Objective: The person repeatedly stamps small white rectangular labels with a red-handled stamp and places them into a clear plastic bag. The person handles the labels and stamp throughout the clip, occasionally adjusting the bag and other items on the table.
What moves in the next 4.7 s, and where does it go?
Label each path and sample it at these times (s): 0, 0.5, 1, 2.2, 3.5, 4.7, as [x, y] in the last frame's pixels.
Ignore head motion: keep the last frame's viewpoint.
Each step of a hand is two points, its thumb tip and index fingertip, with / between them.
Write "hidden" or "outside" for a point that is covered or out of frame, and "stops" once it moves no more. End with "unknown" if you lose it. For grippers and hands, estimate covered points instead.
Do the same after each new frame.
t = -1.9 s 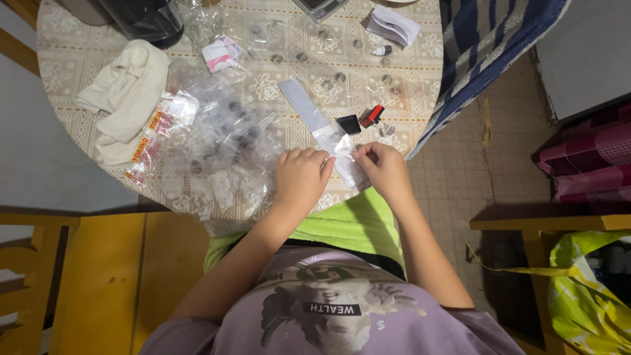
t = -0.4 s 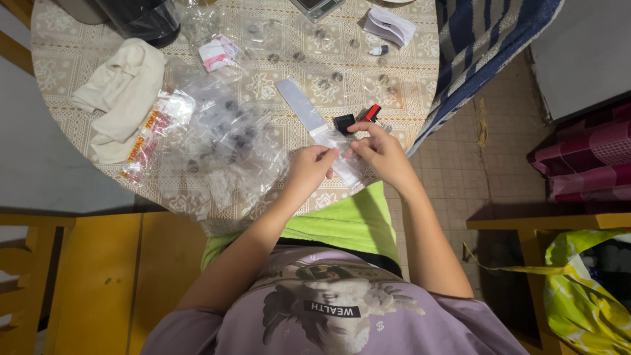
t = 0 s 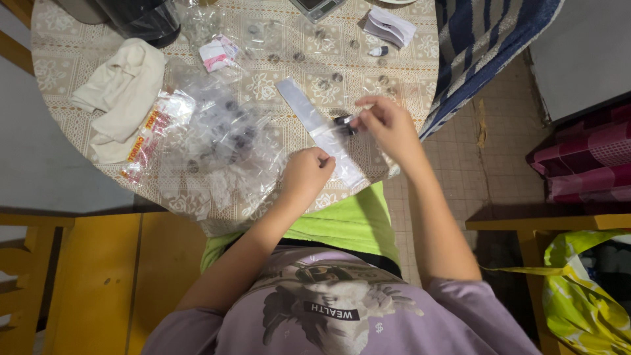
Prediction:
small clear stamped plastic bag: [363, 140] [309, 59] hidden [403, 54] hidden hidden
left hand: [333, 160]/[326, 161] [334, 169]/[330, 150] [337, 157]/[323, 136] [347, 81]/[351, 77] [327, 131]/[328, 121] [300, 142]/[296, 137]
right hand: [361, 113]/[355, 104] [312, 22]/[305, 22] unknown

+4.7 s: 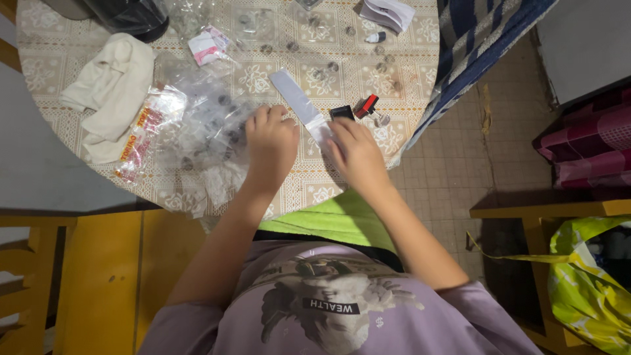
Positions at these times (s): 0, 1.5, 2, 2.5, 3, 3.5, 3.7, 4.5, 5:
left hand: [298, 129]/[294, 124] [313, 110]/[312, 101] [309, 108]/[305, 98] [308, 124]/[300, 108] [306, 113]/[303, 106] [301, 105]/[298, 98] [302, 104]/[290, 95] [305, 106]/[318, 95] [309, 125]/[322, 122]
right hand: [332, 144]/[333, 128] [332, 102]/[344, 69] [322, 130]/[330, 102] [325, 127]/[328, 106] [321, 128]/[321, 105] [319, 129]/[318, 109] [325, 127]/[323, 107] [332, 141]/[337, 126] [378, 117]/[385, 104]

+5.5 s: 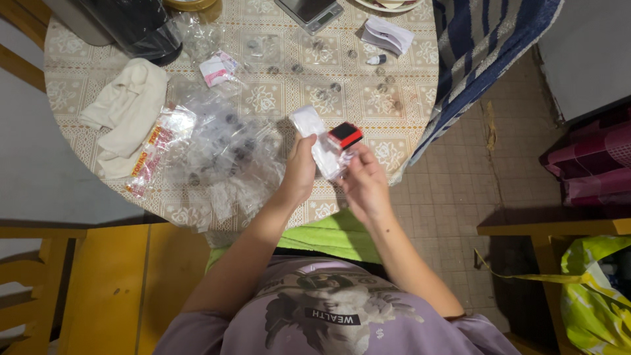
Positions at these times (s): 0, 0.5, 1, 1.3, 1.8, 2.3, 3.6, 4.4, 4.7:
red and black stamp with clear handle: [345, 137] [348, 153] [342, 159] [359, 138] [371, 139] [346, 140] [310, 147] [374, 119] [374, 119]
white stack of narrow plastic bags: [319, 141] [331, 145] [323, 156] [324, 163] stops
left hand: [311, 138]/[320, 131] [308, 136]/[312, 128] [311, 141]/[306, 131] [304, 148]/[297, 139] [317, 156]/[306, 136] [323, 162]/[300, 118] [319, 166]/[295, 117] [316, 152]/[303, 123] [314, 148]/[299, 120]
right hand: [354, 157]/[351, 147] [358, 170]/[359, 154] [357, 174]/[358, 159] [381, 149]/[376, 139] [386, 142]/[373, 135] [369, 137]/[363, 125] [313, 147]/[313, 131] [364, 143]/[376, 133] [326, 161]/[332, 146]

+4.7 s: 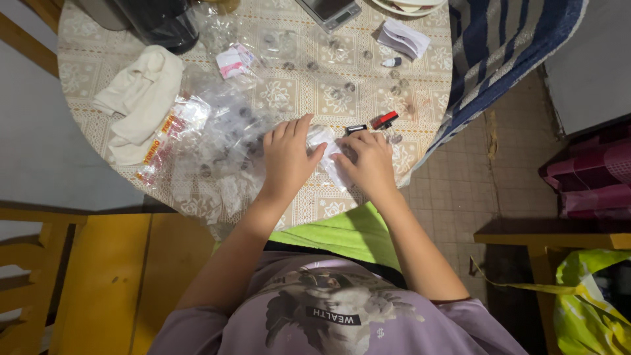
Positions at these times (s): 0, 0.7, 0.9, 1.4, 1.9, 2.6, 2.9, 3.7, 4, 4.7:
small clear stamped plastic bag: [331, 158] [322, 63] outside outside outside [328, 53] [329, 69] [332, 82] stops
left hand: [323, 144]/[310, 115] [334, 169]/[331, 157] [335, 164]/[334, 153] [335, 139]/[337, 128] [304, 62]/[305, 61] [254, 65]/[261, 66] [253, 85]/[260, 78] [327, 158]/[331, 144] [331, 143]/[331, 137] [319, 149]/[325, 141]
right hand: [334, 158]/[341, 143] [331, 42]/[328, 48] outside outside outside [340, 51]/[339, 44] [342, 57]/[340, 46] [345, 170]/[351, 152] [347, 162]/[352, 143] [355, 178]/[356, 163]

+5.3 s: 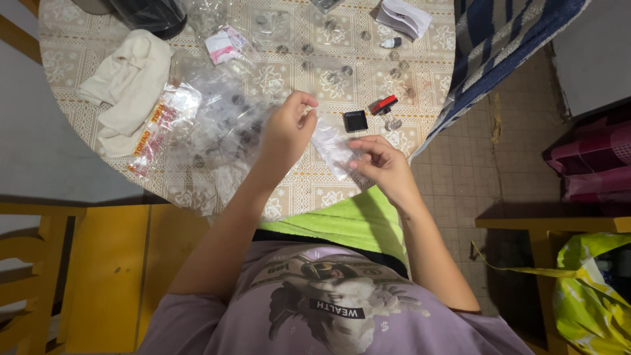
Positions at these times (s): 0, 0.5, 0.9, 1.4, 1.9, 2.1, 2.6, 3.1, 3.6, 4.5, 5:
red and black stamp with clear handle: [385, 106] [385, 106] [385, 106] [389, 107] [353, 118] [334, 125] [322, 133] [321, 136] [387, 91] [388, 104] [388, 104]
small clear stamped plastic bag: [332, 144] [334, 147] [335, 150] [335, 150] [335, 150] [335, 150] [335, 150] [335, 150] [335, 150] [335, 146] [353, 82]
left hand: [315, 115]/[314, 106] [318, 130]/[312, 111] [328, 144]/[316, 113] [330, 152]/[313, 112] [330, 154]/[308, 109] [329, 154]/[307, 106] [326, 156]/[306, 106] [325, 158]/[307, 107] [328, 154]/[307, 106] [311, 133]/[314, 112] [328, 100]/[332, 85]
right hand: [351, 166]/[350, 146] [344, 169]/[344, 152] [384, 137]/[399, 118] [397, 128]/[400, 109] [374, 126]/[372, 106] [343, 130]/[340, 109] [327, 137]/[323, 114] [323, 136]/[320, 114] [392, 112]/[398, 101] [350, 149]/[355, 145] [372, 86]/[373, 74]

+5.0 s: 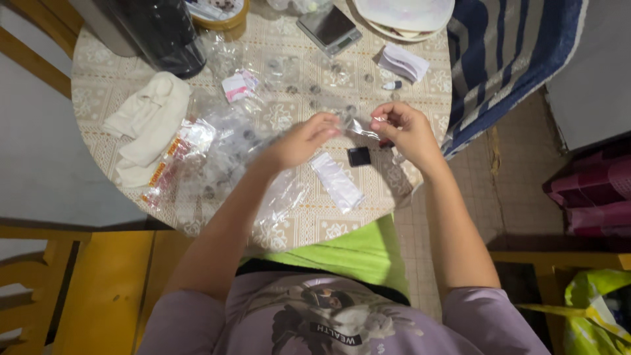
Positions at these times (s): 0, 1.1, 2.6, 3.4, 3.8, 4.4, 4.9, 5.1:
red and black stamp with clear handle: [385, 144] [385, 144] [382, 163] [324, 171] [324, 170] [343, 156] [389, 149] [388, 150]
small clear stamped plastic bag: [356, 123] [384, 80] [384, 110] stops
left hand: [333, 138]/[336, 124] [344, 145]/[344, 133] [335, 193]/[315, 152] [333, 194]/[307, 145] [332, 194]/[308, 145] [334, 193]/[307, 147] [331, 188]/[313, 156] [327, 186]/[312, 159]
right hand: [373, 126]/[374, 115] [398, 73]/[386, 69] [396, 175]/[392, 154] [330, 174]/[321, 154] [327, 171]/[318, 154] [359, 168]/[357, 155] [387, 172]/[398, 164] [370, 181]/[378, 180]

